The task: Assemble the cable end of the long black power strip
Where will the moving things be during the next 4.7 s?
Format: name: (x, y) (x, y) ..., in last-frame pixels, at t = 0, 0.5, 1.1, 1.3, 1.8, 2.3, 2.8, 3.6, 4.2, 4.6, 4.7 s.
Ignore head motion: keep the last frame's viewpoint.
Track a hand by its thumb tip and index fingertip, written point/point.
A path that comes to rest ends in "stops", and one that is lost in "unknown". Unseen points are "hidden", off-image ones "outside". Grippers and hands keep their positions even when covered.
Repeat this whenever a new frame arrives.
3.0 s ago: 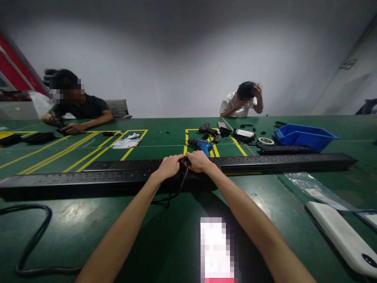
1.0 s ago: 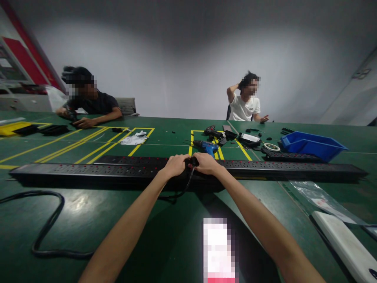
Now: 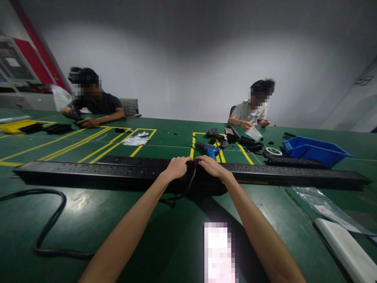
black power cable with plug: (194, 167) (194, 169) (194, 169) (193, 169) (194, 169) (194, 169) (194, 169) (196, 168) (202, 167) (215, 176) (215, 176)
right hand: (199, 162)/(195, 162) (198, 164)/(195, 161) (192, 164)/(196, 161) (192, 164)/(195, 161) (191, 163)/(195, 160) (192, 163)/(195, 160) (192, 162)/(196, 160) (192, 161)/(195, 158) (203, 169)/(201, 160) (223, 179)/(213, 172) (224, 179)/(214, 174)

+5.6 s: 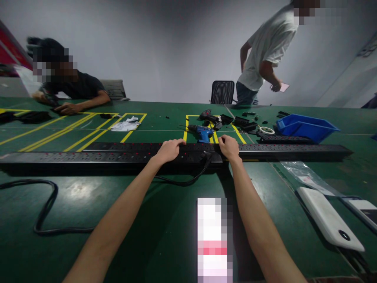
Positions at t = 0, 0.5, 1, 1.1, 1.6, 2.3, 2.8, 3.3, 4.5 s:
black power cable with plug: (207, 159) (207, 159) (207, 159) (207, 159) (207, 159) (207, 159) (205, 162) (200, 161) (184, 147)
left hand: (178, 146)/(186, 143) (178, 145)/(186, 143) (182, 145)/(186, 142) (183, 145)/(187, 141) (184, 143)/(183, 141) (179, 143)/(177, 144) (198, 159)/(214, 153) (198, 156)/(211, 153) (188, 146)/(191, 139)
right hand: (220, 138)/(219, 140) (230, 137)/(229, 141) (235, 136)/(235, 143) (235, 136)/(234, 142) (233, 137)/(231, 143) (227, 138)/(225, 143) (224, 141)/(222, 145) stops

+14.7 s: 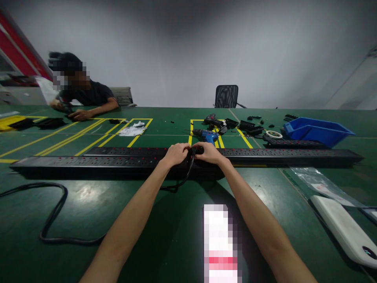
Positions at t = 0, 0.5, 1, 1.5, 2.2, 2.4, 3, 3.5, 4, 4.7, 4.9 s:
right hand: (195, 156)/(192, 149) (194, 155)/(194, 149) (194, 153)/(194, 148) (193, 147)/(192, 149) (193, 154)/(192, 148) stops

